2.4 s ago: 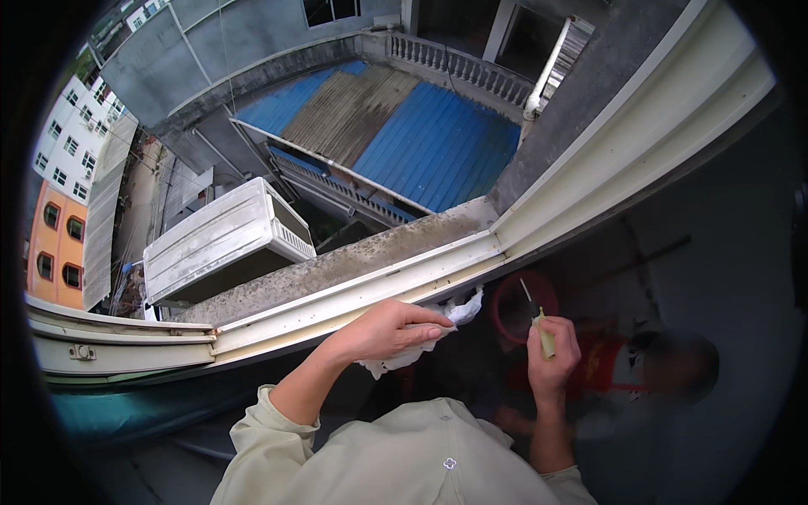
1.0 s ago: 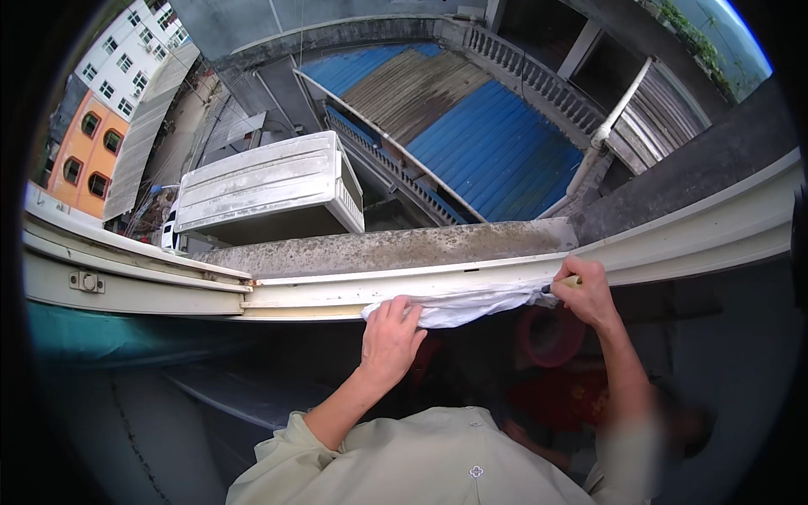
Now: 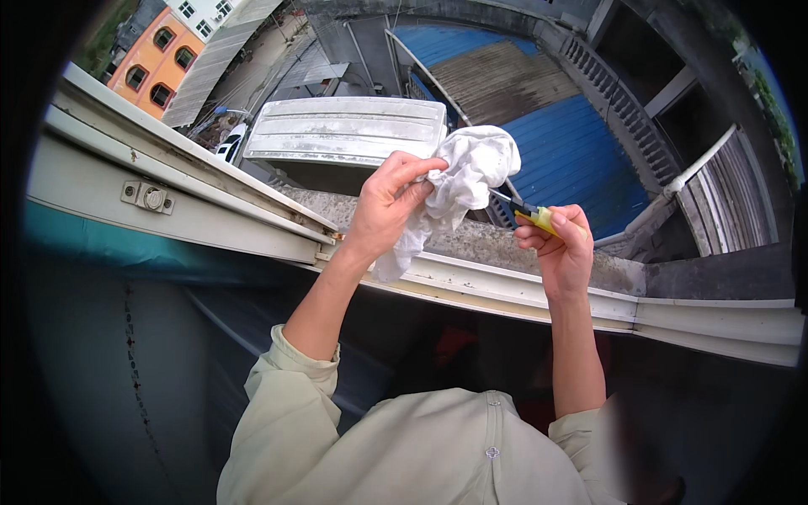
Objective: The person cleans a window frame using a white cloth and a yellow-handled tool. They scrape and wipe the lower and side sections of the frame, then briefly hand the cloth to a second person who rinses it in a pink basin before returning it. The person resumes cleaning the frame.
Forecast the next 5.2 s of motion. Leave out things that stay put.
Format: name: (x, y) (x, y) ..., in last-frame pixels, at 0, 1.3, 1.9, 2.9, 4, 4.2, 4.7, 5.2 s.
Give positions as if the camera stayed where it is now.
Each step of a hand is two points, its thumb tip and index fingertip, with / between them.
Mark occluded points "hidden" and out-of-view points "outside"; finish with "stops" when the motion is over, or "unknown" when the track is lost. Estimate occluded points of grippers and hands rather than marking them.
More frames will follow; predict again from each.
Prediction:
white cloth: (457, 187) (516, 283) (639, 176) (619, 313) (637, 212) (694, 215) (610, 297) (517, 277)
yellow-handled screwdriver: (530, 215) (606, 305) (681, 260) (673, 367) (667, 277) (707, 315) (632, 333) (514, 323)
left hand: (433, 192)/(446, 172) (502, 306)/(494, 291) (632, 216)/(630, 175) (590, 323)/(584, 285) (631, 234)/(640, 192) (653, 220)/(660, 197) (582, 328)/(597, 304) (486, 296)/(505, 267)
right hand: (561, 216)/(556, 217) (611, 300)/(613, 304) (697, 276)/(692, 271) (673, 368)/(677, 369) (682, 293)/(681, 281) (711, 328)/(708, 309) (626, 335)/(634, 336) (512, 318)/(521, 317)

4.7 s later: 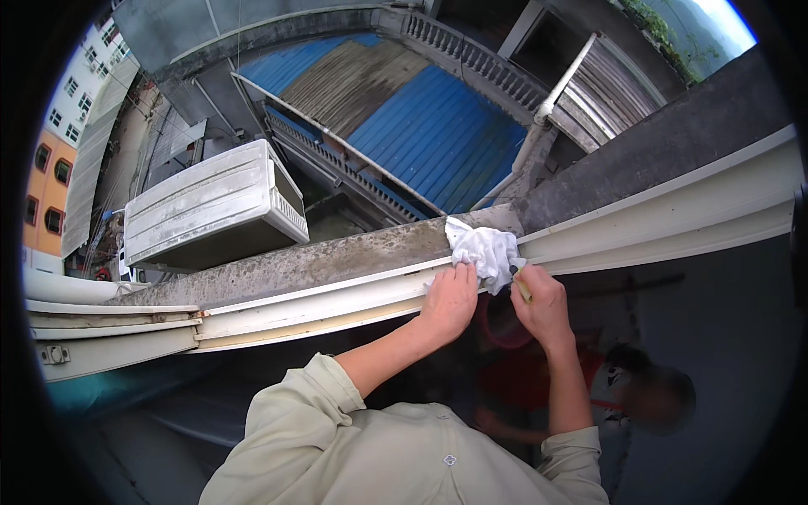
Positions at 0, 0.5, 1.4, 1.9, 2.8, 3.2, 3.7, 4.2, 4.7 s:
white cloth: (484, 252) (372, 279) (302, 315) (344, 302) (437, 242) (473, 214) (360, 306) (507, 229) (470, 290)
yellow-handled screwdriver: (519, 280) (374, 330) (414, 306) (415, 310) (487, 269) (616, 253) (486, 333) (538, 283) (543, 379)
left hand: (468, 296)/(472, 266) (350, 311)/(354, 276) (215, 314)/(206, 300) (317, 303)/(298, 309) (433, 257)/(430, 229) (424, 253)/(397, 206) (336, 336)/(321, 324) (492, 238)/(506, 205) (425, 254)/(444, 203)
right hand: (514, 285)/(523, 282) (370, 326)/(378, 322) (419, 312)/(426, 304) (419, 319)/(421, 310) (484, 269)/(488, 266) (627, 273)/(608, 246) (488, 336)/(494, 331) (542, 284)/(546, 279) (566, 383)/(569, 366)

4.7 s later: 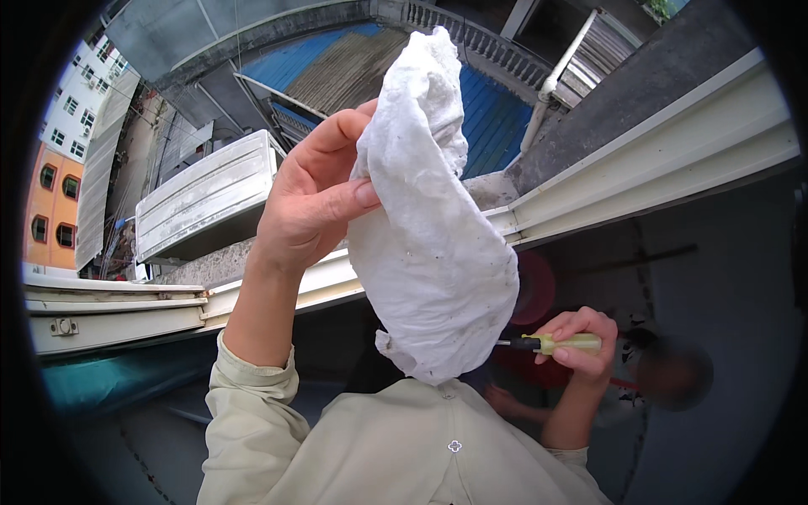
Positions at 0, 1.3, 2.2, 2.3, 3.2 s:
white cloth: (429, 227) (493, 231) (477, 242) (497, 238) (518, 241)
yellow-handled screwdriver: (540, 343) hidden (486, 264) (519, 251) (535, 258)
left hand: (378, 192)/(397, 143) (465, 268)/(474, 257) (466, 260)/(480, 247) (480, 253)/(493, 242) (509, 258)/(521, 236)
right hand: (565, 348)/(567, 330) (474, 252)/(481, 252) (476, 279)/(481, 281) (505, 267)/(510, 268) (528, 267)/(535, 264)

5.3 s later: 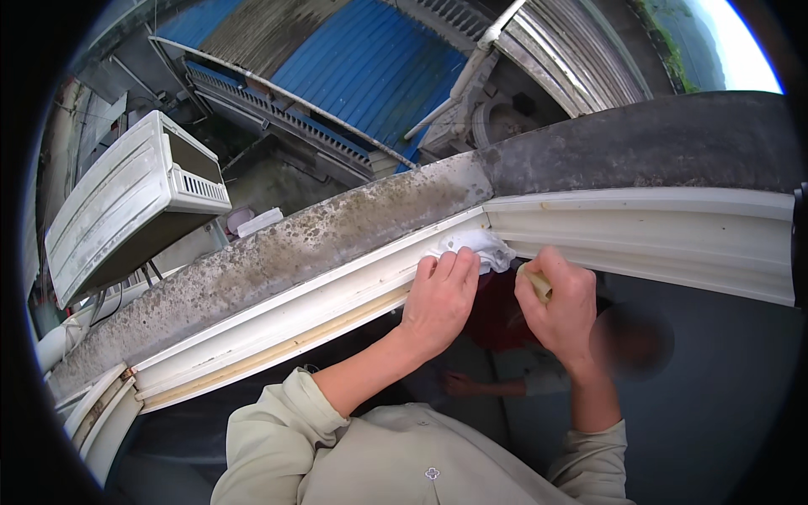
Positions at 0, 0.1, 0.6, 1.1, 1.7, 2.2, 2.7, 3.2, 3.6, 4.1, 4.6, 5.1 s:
white cloth: (480, 249) (474, 242) (491, 246) (454, 269) (262, 367) (540, 225) (460, 223) (474, 229) (443, 246) (487, 213) (353, 314) (173, 404)
yellow-handled screwdriver: (529, 275) (514, 264) (527, 278) (481, 282) (284, 383) (593, 341) (491, 287) (489, 256) (518, 301) (620, 366) (549, 354) (464, 383)
left hand: (462, 289)/(474, 262) (484, 283)/(491, 252) (477, 268)/(488, 245) (423, 301)/(433, 282) (241, 380)/(240, 363) (490, 274)/(511, 240) (434, 285)/(443, 259) (465, 266)/(473, 234) (441, 248)/(437, 235) (498, 246)/(507, 215) (327, 310)/(335, 289) (154, 413)/(144, 391)
right hand: (515, 278)/(528, 278) (506, 263)/(519, 263) (523, 282)/(535, 281) (474, 282)/(485, 273) (280, 390)/(281, 377) (589, 363)/(608, 353) (480, 297)/(492, 292) (475, 269)/(482, 268) (505, 315)/(523, 312) (613, 389)/(627, 385) (546, 370)/(564, 364) (464, 393)/(480, 392)

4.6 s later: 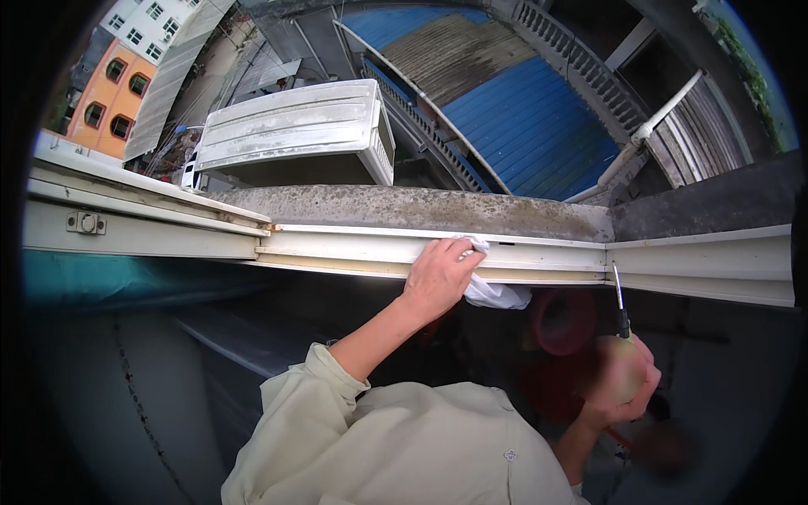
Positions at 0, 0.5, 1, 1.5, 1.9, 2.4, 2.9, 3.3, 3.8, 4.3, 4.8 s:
white cloth: (486, 280) (309, 258) (375, 279) (309, 245) (413, 252) (272, 258) (372, 273) (445, 281) (431, 255) (434, 257) (520, 210)
yellow-handled screwdriver: (624, 341) (556, 342) (422, 283) (327, 260) (447, 279) (287, 270) (402, 289) (483, 301) (514, 282) (525, 282) (583, 262)
left hand: (468, 270)/(484, 255) (281, 257)/(297, 231) (363, 285)/(371, 256) (315, 264)/(309, 238) (401, 263)/(404, 238) (255, 289)/(254, 269) (365, 289)/(361, 264) (420, 303)/(437, 274) (422, 264)/(398, 244) (466, 277)/(462, 246) (516, 221)/(528, 173)
right hand: (618, 357)/(632, 352) (550, 356)/(567, 351) (422, 300)/(432, 290) (344, 285)/(340, 280) (452, 295)/(452, 288) (304, 298)/(300, 292) (411, 305)/(414, 302) (489, 318)/(491, 313) (514, 300)/(520, 293) (528, 294)/(535, 287) (582, 280)/(596, 272)

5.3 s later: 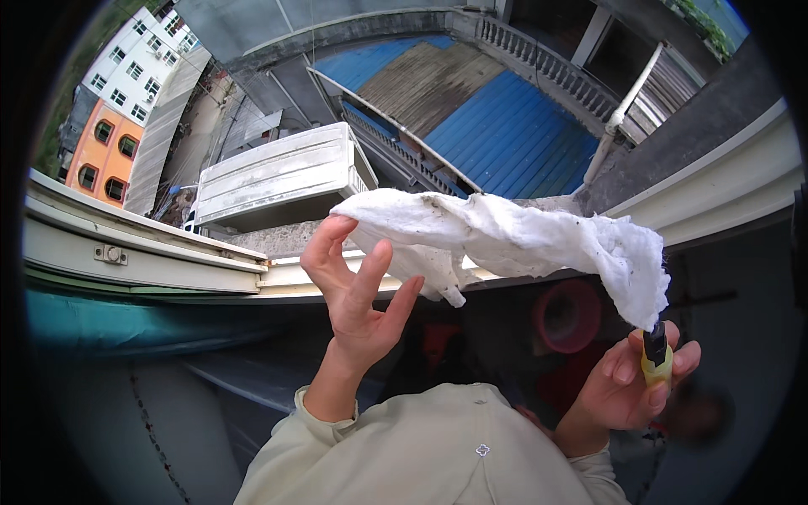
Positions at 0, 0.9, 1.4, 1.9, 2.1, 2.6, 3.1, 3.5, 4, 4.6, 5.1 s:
white cloth: (505, 240) (450, 275) (470, 278) (512, 210) (515, 144) (479, 237) (480, 239) (476, 241) (454, 227) (494, 264) (454, 271)
yellow-handled screwdriver: (655, 353) (513, 306) (525, 299) (555, 254) (622, 233) (570, 270) (566, 262) (547, 243) (501, 238) (604, 284) (501, 304)
left hand: (419, 276)/(398, 243) (412, 303)/(404, 282) (434, 310)/(432, 285) (485, 231)/(493, 192) (491, 178)/(496, 122) (463, 282)/(474, 258) (459, 278)/(470, 258) (460, 279)/(472, 254) (437, 240)/(444, 221) (443, 245)/(458, 231) (447, 273)/(456, 266)
right hand: (662, 393)/(673, 353) (505, 323)/(509, 316) (519, 312)/(524, 306) (552, 272)/(568, 260) (616, 254)/(634, 244) (564, 282)/(573, 273) (567, 267)/(575, 265) (546, 243)/(549, 244) (515, 229)/(516, 230) (626, 289)/(619, 278) (506, 312)/(510, 309)

